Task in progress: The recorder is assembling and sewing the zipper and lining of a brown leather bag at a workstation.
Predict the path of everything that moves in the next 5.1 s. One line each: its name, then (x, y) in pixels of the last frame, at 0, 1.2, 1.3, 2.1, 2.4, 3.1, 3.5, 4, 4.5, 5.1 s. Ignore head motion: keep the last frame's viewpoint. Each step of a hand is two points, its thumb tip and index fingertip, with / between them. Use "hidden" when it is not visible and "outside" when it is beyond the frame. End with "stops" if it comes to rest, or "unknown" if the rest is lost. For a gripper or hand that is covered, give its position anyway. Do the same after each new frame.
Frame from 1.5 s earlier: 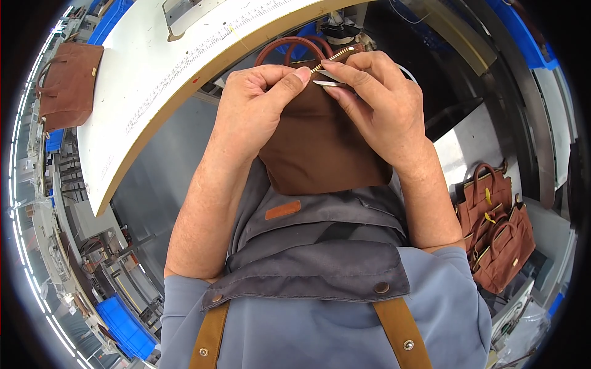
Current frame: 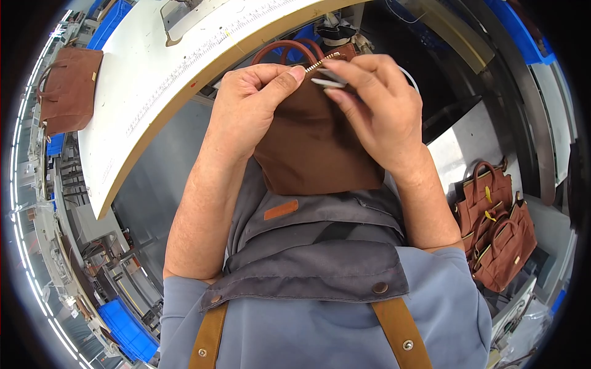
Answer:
small thread snips: (336, 81) (366, 71) (367, 70) (338, 84) (339, 81) (363, 76) (362, 82) (342, 85) (343, 87) (357, 82)
right hand: (334, 89)/(337, 62) (341, 71)/(342, 60) (339, 74)/(337, 66) (333, 91)/(334, 71) (333, 88)/(332, 69) (335, 76)/(332, 76) (339, 84)/(348, 54) (333, 92)/(335, 69) (334, 94)/(335, 71) (341, 86)/(345, 64)

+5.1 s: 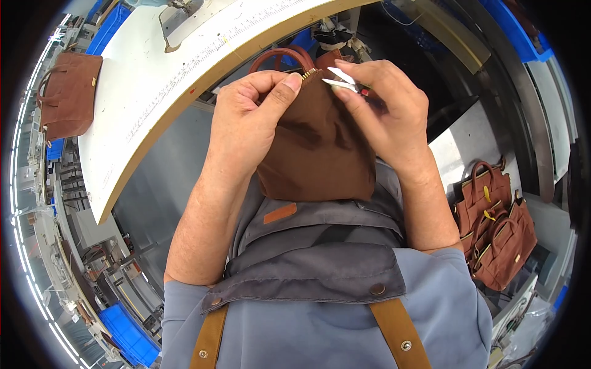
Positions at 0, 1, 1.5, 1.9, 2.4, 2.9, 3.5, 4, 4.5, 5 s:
brown zippered handbag: (314, 135) (316, 136) (318, 137) (316, 137) (314, 137) (314, 137) (313, 139) (311, 138) (300, 144) (309, 127)
small thread snips: (354, 86) (325, 81) (362, 83) (362, 89) (338, 89) (338, 87) (325, 86) (339, 93) (333, 104) (370, 82)
left hand: (296, 78)/(305, 84) (300, 82)/(306, 88) (308, 78)/(310, 83) (309, 79)/(307, 88) (301, 80)/(304, 87) (302, 80)/(305, 87) (303, 81)/(307, 89) (294, 79)/(299, 84) (285, 89)/(284, 88) (283, 52)/(284, 52)
right hand: (338, 90)/(341, 68) (328, 90)/(333, 80) (332, 85)/(332, 85) (328, 85)/(330, 83) (330, 95)/(334, 76) (330, 94)/(334, 73) (327, 95)/(329, 80) (322, 105)/(330, 77) (306, 109)/(312, 95) (345, 87)/(349, 60)

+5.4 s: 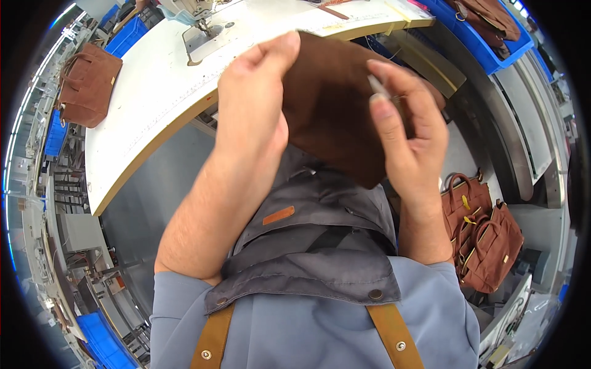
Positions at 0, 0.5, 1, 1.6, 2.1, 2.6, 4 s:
brown zippered handbag: (340, 103) (346, 119) (345, 110) (342, 117) (338, 120) (336, 126) (340, 117)
small thread snips: (383, 92) (301, 132) (303, 129) (294, 130) (326, 144) (332, 144) (318, 130)
left hand: (292, 35)/(298, 34) (270, 133)/(281, 129) (275, 129)/(285, 124) (273, 132)/(284, 128) (265, 135)/(277, 132) (293, 138)/(300, 131) (298, 139)/(303, 132)
right hand: (371, 101)/(377, 68) (300, 142)/(295, 114) (300, 136)/(297, 110) (298, 138)/(291, 117) (305, 154)/(311, 114) (316, 151)/(318, 111) (317, 138)/(310, 109)

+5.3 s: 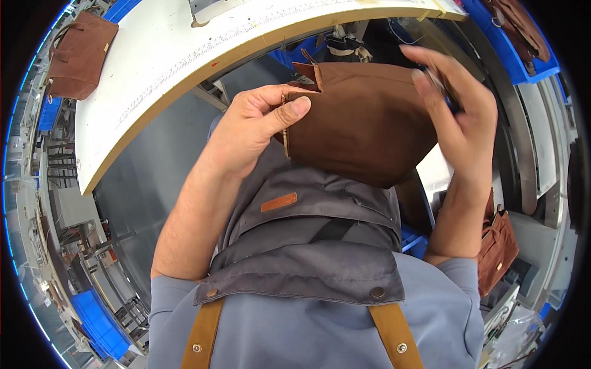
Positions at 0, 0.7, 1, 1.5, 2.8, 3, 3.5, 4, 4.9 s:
brown zippered handbag: (360, 120) (329, 110) (323, 121) (324, 142) (315, 150) (315, 147) (315, 147) (314, 143) (320, 139)
small thread snips: (439, 86) (321, 39) (329, 51) (378, 70) (376, 88) (350, 124) (345, 130) (354, 131) (357, 121)
left hand: (305, 104)/(315, 100) (292, 61)/(298, 59) (299, 66)/(304, 65) (289, 69)/(291, 71) (305, 104)/(304, 105) (301, 102)/(305, 103) (304, 108)/(305, 109) (307, 105)/(309, 111) (304, 96)/(309, 111)
right hand: (414, 82)/(408, 54) (309, 48)/(286, 47) (319, 61)/(292, 50) (352, 79)/(353, 77) (341, 104)/(344, 79) (341, 130)/(341, 100) (342, 139)/(344, 106) (341, 131)/(344, 116) (344, 125)/(349, 125)

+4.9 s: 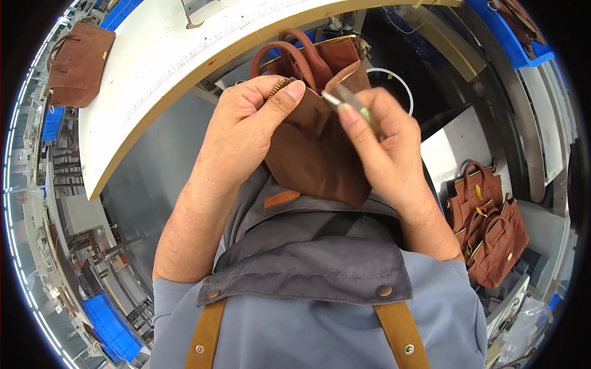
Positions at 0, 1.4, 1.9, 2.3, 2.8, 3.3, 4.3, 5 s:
brown zippered handbag: (319, 129) (268, 114) (257, 117) (260, 120) (263, 124) (264, 123) (268, 121) (273, 121)
small thread snips: (356, 109) (283, 71) (280, 132) (290, 133) (299, 136) (298, 136) (327, 122) (329, 112)
left hand: (300, 87)/(306, 102) (295, 138)/(246, 132) (243, 141)/(244, 136) (256, 137)/(256, 135) (263, 138)/(262, 137) (263, 138)/(262, 132) (283, 132)/(282, 126) (289, 137)/(286, 133)
right hand: (342, 114)/(348, 114) (262, 94)/(265, 101) (273, 140)/(272, 132) (279, 142)/(278, 136) (278, 149)/(285, 144) (280, 151)/(288, 147) (300, 130)/(299, 129) (300, 126)/(296, 137)

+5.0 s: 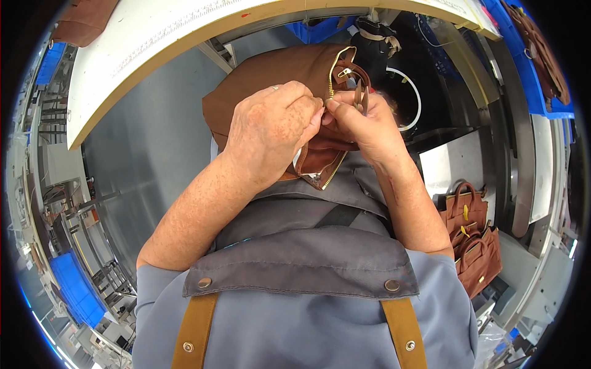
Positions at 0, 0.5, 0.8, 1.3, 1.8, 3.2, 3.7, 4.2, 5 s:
brown zippered handbag: (300, 92) (300, 92) (302, 91) (302, 90) (299, 91) (290, 99) (288, 102) stops
small thread snips: (361, 100) (358, 108) (352, 107) (346, 113) (348, 105) (330, 113) stops
left hand: (315, 114)/(314, 108) (315, 111)/(314, 105) (311, 105)/(311, 101) (311, 102)/(307, 95) (311, 101)/(308, 99) (299, 105)/(276, 121) (290, 104)/(276, 123) (285, 105)/(275, 124) (264, 102)/(261, 125)
right hand: (328, 106)/(319, 116) (327, 111)/(324, 116) (324, 111)/(323, 111) (320, 110)/(317, 104) (314, 103)/(314, 118) (305, 114)/(302, 119) (299, 115)/(292, 117) (300, 116)/(293, 123) (299, 116)/(299, 130)

